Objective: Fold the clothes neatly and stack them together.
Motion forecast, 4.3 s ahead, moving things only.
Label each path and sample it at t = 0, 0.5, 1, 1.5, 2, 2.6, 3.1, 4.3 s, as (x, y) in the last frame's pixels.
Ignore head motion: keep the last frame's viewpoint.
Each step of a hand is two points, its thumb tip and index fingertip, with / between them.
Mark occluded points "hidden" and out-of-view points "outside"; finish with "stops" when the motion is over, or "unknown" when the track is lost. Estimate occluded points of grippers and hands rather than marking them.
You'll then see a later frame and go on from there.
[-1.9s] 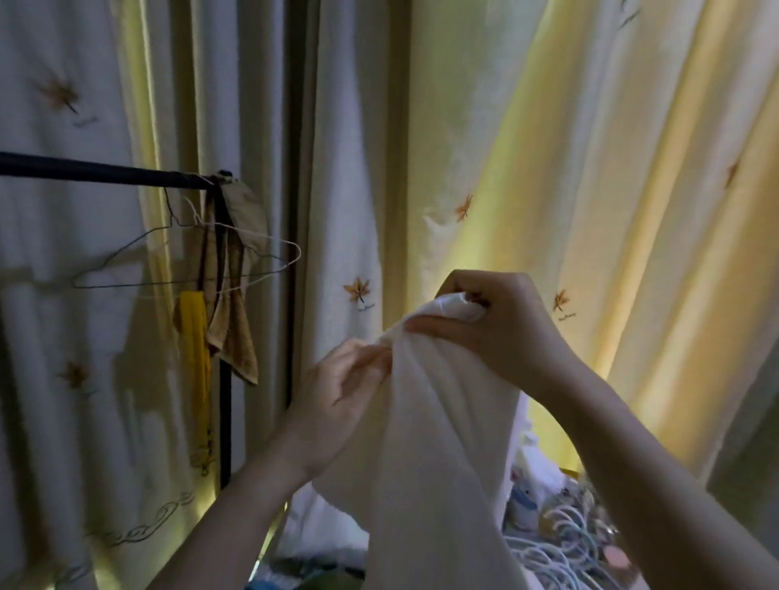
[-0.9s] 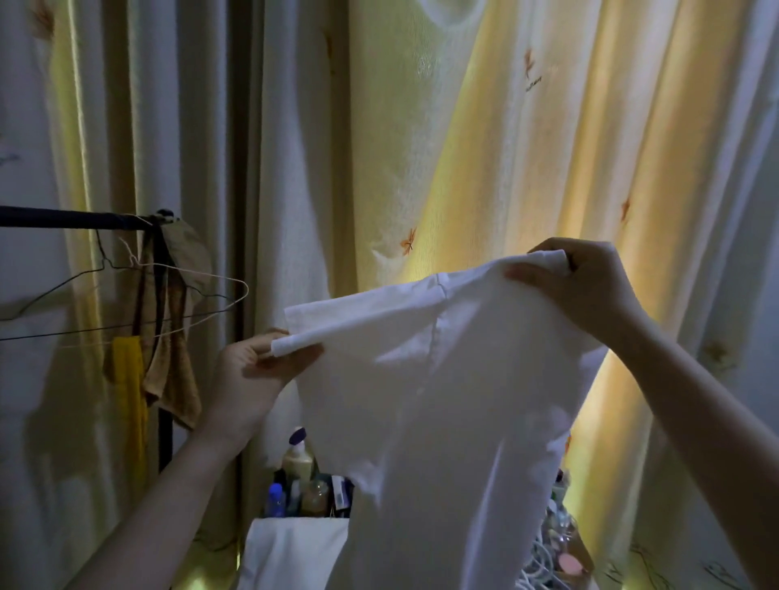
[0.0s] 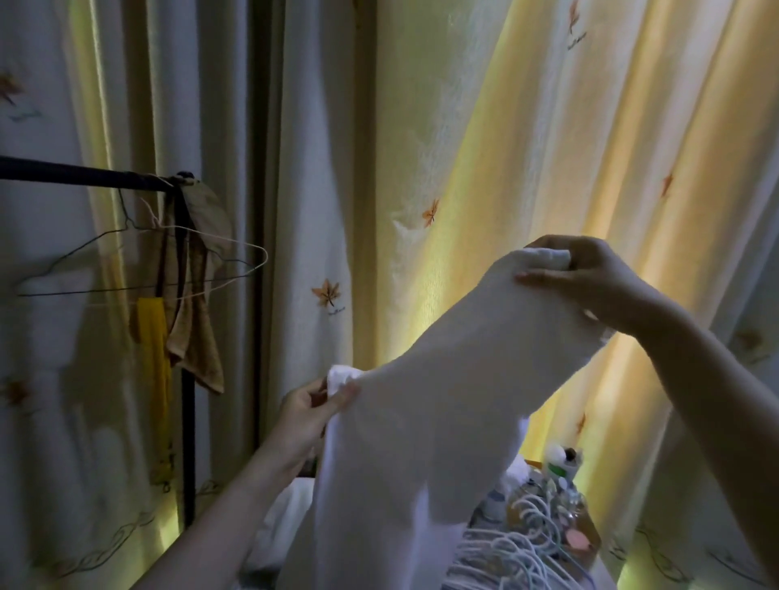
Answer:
plain white T-shirt: (432, 420) (388, 437) (252, 413) outside outside outside outside outside
left hand: (360, 381)/(363, 382) (335, 432)/(330, 392) (231, 401)/(229, 374) unknown
right hand: (512, 274)/(513, 271) (473, 276)/(485, 278) (409, 225)/(413, 215) (575, 532)/(567, 537) (430, 568)/(417, 570) outside outside outside

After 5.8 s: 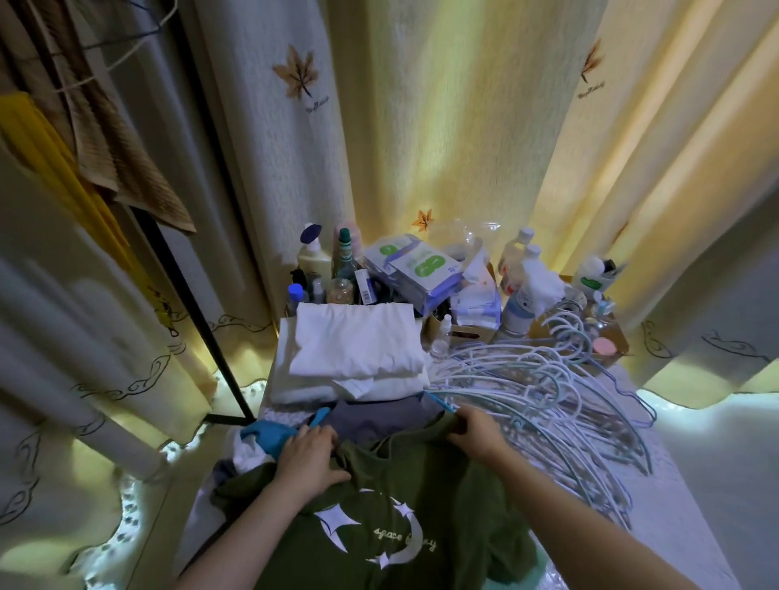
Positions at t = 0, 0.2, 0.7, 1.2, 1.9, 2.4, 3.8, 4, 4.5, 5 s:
olive green T-shirt: (383, 517) (391, 532) outside outside outside hidden hidden hidden hidden hidden
left hand: (352, 467)/(340, 439) (349, 468)/(347, 456) (320, 411)/(323, 404) (393, 451)/(388, 456) (402, 523)/(414, 500) (368, 464)/(385, 479) (355, 261)/(339, 183) (265, 227)/(377, 255) (401, 352)/(404, 324) (360, 328)/(298, 290)
right hand: (444, 434)/(448, 429) (450, 459)/(464, 455) (519, 412)/(533, 411) (419, 470)/(433, 487) (419, 512)/(436, 484) (435, 351)/(452, 338) outside outside outside/(773, 103) (735, 256)/(679, 201)

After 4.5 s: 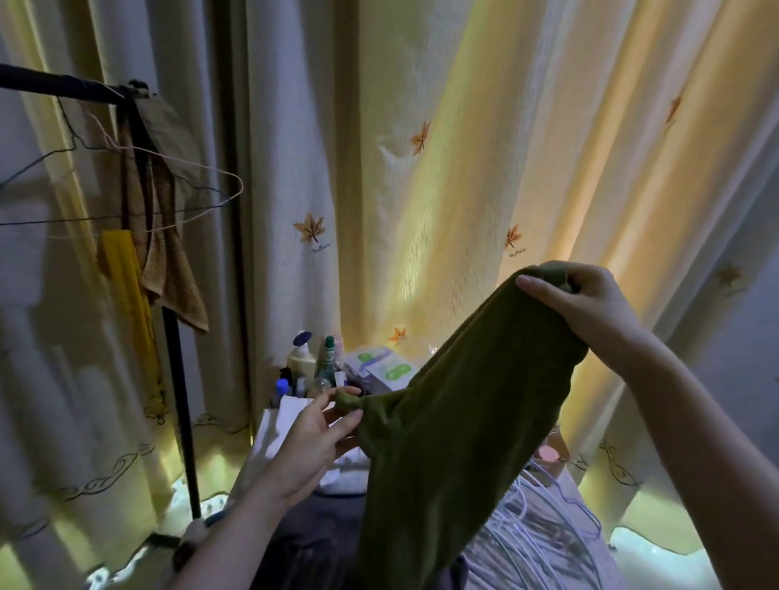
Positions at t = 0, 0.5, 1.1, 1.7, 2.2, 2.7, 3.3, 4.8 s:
olive green T-shirt: (456, 438) (405, 465) (319, 380) outside outside outside (262, 571) outside
left hand: (359, 414)/(363, 394) (332, 395)/(292, 367) (292, 450)/(283, 401) outside (271, 556)/(269, 544) outside/(328, 550) (273, 544)/(263, 524) outside
right hand: (528, 279)/(516, 279) (518, 345)/(499, 319) (449, 295)/(438, 277) (507, 528)/(489, 520) (339, 534)/(333, 493) outside outside outside/(520, 583)

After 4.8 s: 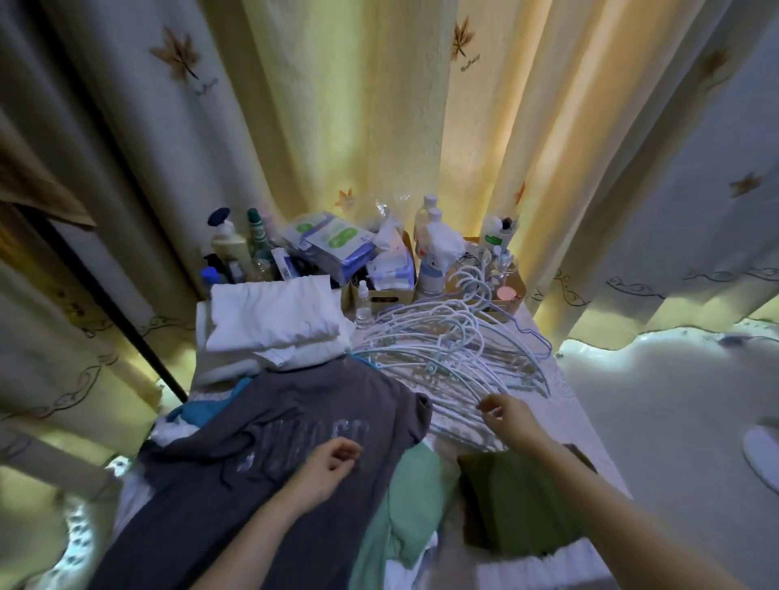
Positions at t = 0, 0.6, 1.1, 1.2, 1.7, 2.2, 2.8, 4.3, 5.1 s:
dark gray T-shirt: (274, 474) (247, 504) (224, 510) (224, 507) (213, 507) (231, 480) (153, 580) hidden (184, 182)
left hand: (351, 463)/(361, 454) (253, 420)/(242, 400) (240, 477)/(237, 464) (243, 489)/(239, 477) (253, 429)/(257, 423) (239, 366)/(236, 374) (300, 412)/(294, 408) (261, 121)/(267, 136) (209, 234)/(206, 232)
right hand: (485, 415)/(479, 407) (371, 400)/(396, 382) (373, 404)/(377, 386) (357, 401)/(365, 362) (353, 414)/(369, 411) (341, 360)/(351, 366) (297, 406)/(303, 405) outside (478, 18)/(459, 32)

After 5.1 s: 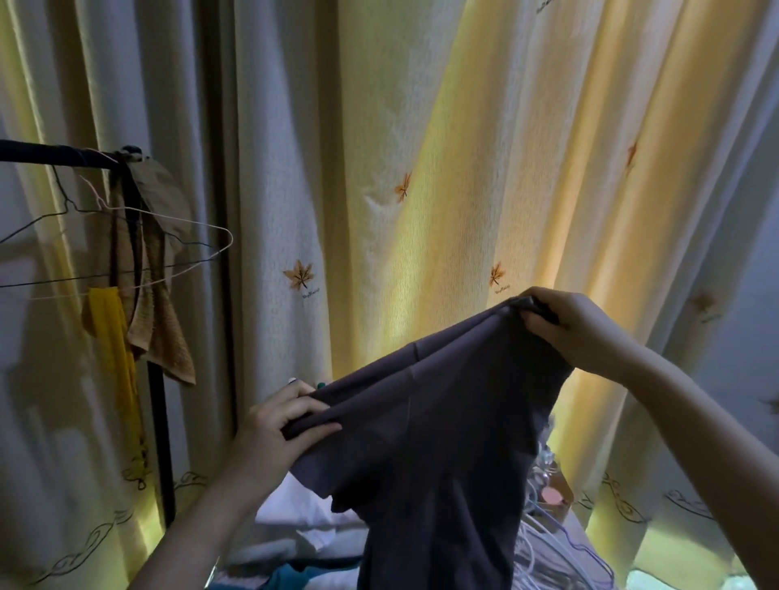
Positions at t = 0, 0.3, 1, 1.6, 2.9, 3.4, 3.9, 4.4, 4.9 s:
dark gray T-shirt: (444, 450) (427, 470) (421, 482) (373, 509) hidden outside outside outside outside
left hand: (339, 425)/(337, 424) (322, 400)/(289, 431) (340, 466)/(358, 466) (309, 477)/(303, 435) unknown
right hand: (520, 312)/(508, 317) (496, 365)/(491, 339) (522, 325)/(509, 323) (488, 340)/(481, 325) unknown

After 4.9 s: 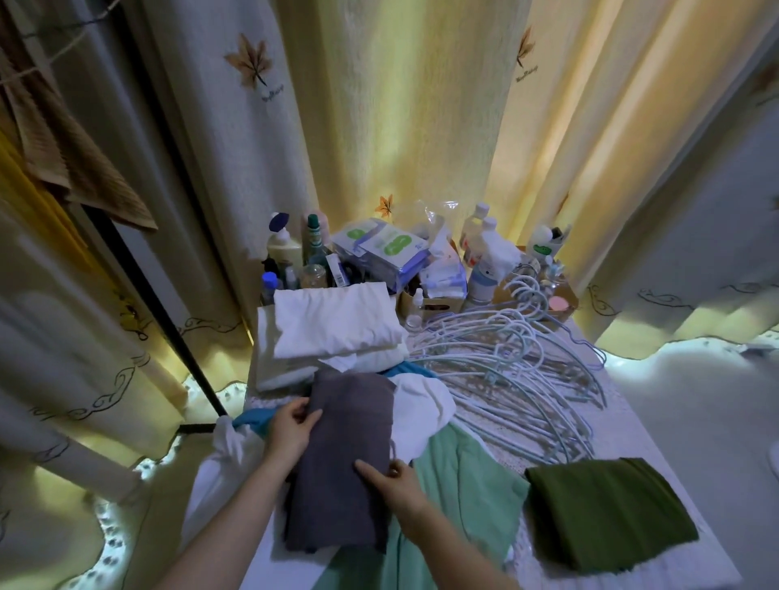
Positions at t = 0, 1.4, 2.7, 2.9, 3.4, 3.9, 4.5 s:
dark gray T-shirt: (343, 460) (630, 513) (642, 503) (642, 503) (642, 503) hidden hidden
white T-shirt with dark red logo: (231, 480) (231, 480) (344, 481) (342, 485) (334, 510) (369, 438) (487, 214)
left hand: (320, 416)/(313, 407) (516, 483)/(513, 457) (333, 436)/(324, 436) (335, 444)/(324, 441) (304, 477)/(305, 474) (276, 361)/(263, 351) outside
right hand: (354, 467)/(365, 469) (602, 446)/(585, 425) (442, 469)/(466, 465) (434, 474)/(453, 479) (422, 485)/(433, 484) (458, 318)/(461, 312) outside

